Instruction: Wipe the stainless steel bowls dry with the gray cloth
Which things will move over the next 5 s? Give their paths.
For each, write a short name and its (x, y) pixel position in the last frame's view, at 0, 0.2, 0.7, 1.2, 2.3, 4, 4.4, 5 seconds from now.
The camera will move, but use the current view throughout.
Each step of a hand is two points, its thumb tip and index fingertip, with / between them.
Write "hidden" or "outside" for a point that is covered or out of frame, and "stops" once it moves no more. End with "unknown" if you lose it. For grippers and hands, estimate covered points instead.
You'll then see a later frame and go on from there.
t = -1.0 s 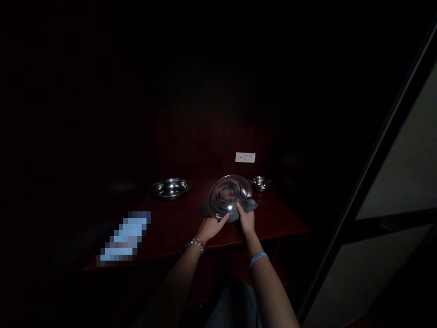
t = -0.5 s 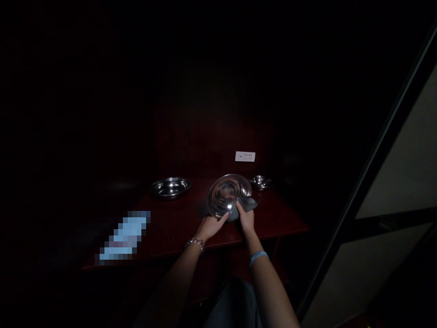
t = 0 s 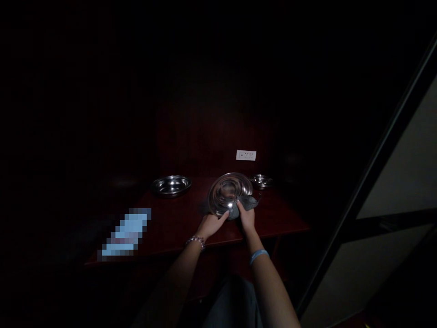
left hand: (227, 213)/(226, 207) (227, 213)/(226, 209) (227, 213)/(225, 207) (227, 213)/(226, 208) (227, 209)/(225, 205) (221, 206)/(221, 206) (229, 212)/(225, 209) (215, 200)/(218, 210)

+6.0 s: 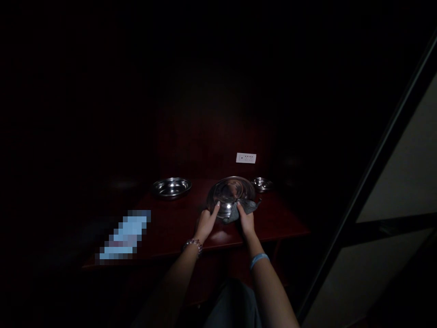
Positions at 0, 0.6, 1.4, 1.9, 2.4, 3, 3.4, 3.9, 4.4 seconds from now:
left hand: (219, 206)/(220, 210) (225, 213)/(222, 207) (227, 213)/(224, 209) (225, 211)/(223, 210) (221, 206)/(221, 210) (225, 210)/(224, 208) (219, 205)/(218, 214) (226, 213)/(222, 207) (217, 205)/(219, 213)

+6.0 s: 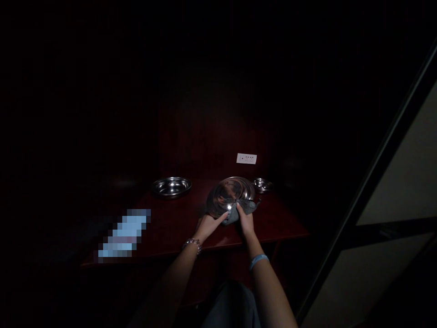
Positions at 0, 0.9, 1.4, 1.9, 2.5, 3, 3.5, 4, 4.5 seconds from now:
large stainless steel bowl: (231, 197) (231, 195) (230, 195) (228, 196) (229, 195) (227, 194) (225, 196) (225, 188) (222, 187)
gray cloth: (242, 209) (242, 209) (241, 209) (240, 209) (242, 208) (241, 209) (241, 204) (240, 197) (236, 199)
left hand: (226, 213)/(222, 207) (219, 204)/(219, 209) (226, 213)/(223, 210) stops
right hand: (238, 204)/(239, 200) (238, 204)/(239, 200) (238, 204)/(239, 201) (238, 204)/(238, 201) (238, 204)/(239, 201) (237, 204)/(238, 203) (237, 201)/(237, 200) (236, 195)/(237, 201) (233, 195)/(232, 194)

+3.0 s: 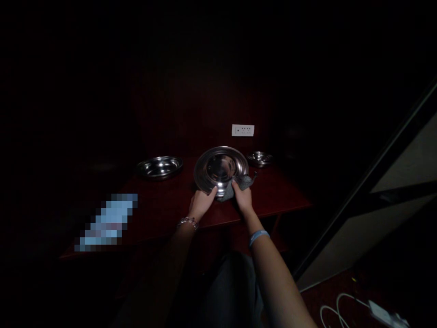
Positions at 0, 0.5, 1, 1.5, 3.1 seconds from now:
large stainless steel bowl: (221, 170) (218, 172) (219, 164) (215, 163) (214, 158)
gray cloth: (237, 185) (237, 180) (236, 173) (232, 174) (231, 162)
right hand: (232, 181)/(233, 179) (232, 177)/(232, 176) (231, 170)/(233, 177) (227, 171)/(227, 170) (226, 159)/(226, 159)

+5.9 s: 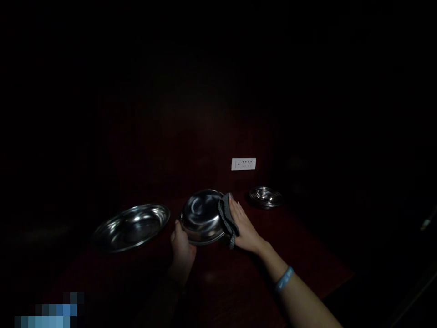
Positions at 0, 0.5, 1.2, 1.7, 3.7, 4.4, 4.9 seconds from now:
large stainless steel bowl: (206, 217) (203, 215) (215, 217) (223, 226) (222, 216) (245, 217) (241, 229)
gray cloth: (227, 217) (219, 218) (208, 230) (224, 211) (250, 249) (254, 251) (246, 264)
left hand: (179, 220)/(186, 217) (179, 220)/(187, 218) (193, 213)/(201, 222) (204, 214)/(212, 225) (233, 241)/(229, 246) (237, 270)/(245, 254) (233, 253)/(224, 239)
right hand: (222, 234)/(228, 200) (216, 242)/(219, 208) (205, 257)/(195, 231) (222, 226)/(216, 207) (257, 237)/(249, 224) (253, 240)/(251, 237) (251, 250)/(244, 238)

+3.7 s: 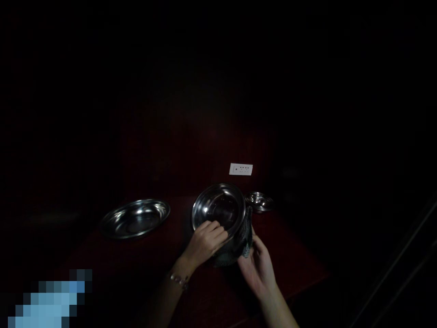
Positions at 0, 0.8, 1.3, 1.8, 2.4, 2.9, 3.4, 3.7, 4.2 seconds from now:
large stainless steel bowl: (218, 212) (239, 216) (234, 227) (230, 224) (217, 224) (222, 227) (227, 232) (218, 241) (223, 232)
gray cloth: (240, 241) (244, 247) (236, 258) (227, 259) (217, 261) (220, 264) (223, 258) (221, 257) (228, 258)
left hand: (226, 235)/(223, 240) (228, 260)/(236, 247) (225, 246)/(218, 235) (225, 257)/(218, 250) (209, 252)/(206, 244) (210, 252)/(209, 246) (211, 253)/(210, 244) (195, 253)/(196, 255) (221, 256)/(216, 247)
right hand: (247, 232)/(241, 221) (244, 237)/(242, 235) (242, 245)/(236, 235) (234, 250)/(228, 246) (225, 260)/(219, 253) (220, 265)/(218, 249) (229, 253)/(228, 237) (234, 252)/(233, 237) (228, 258)/(224, 244)

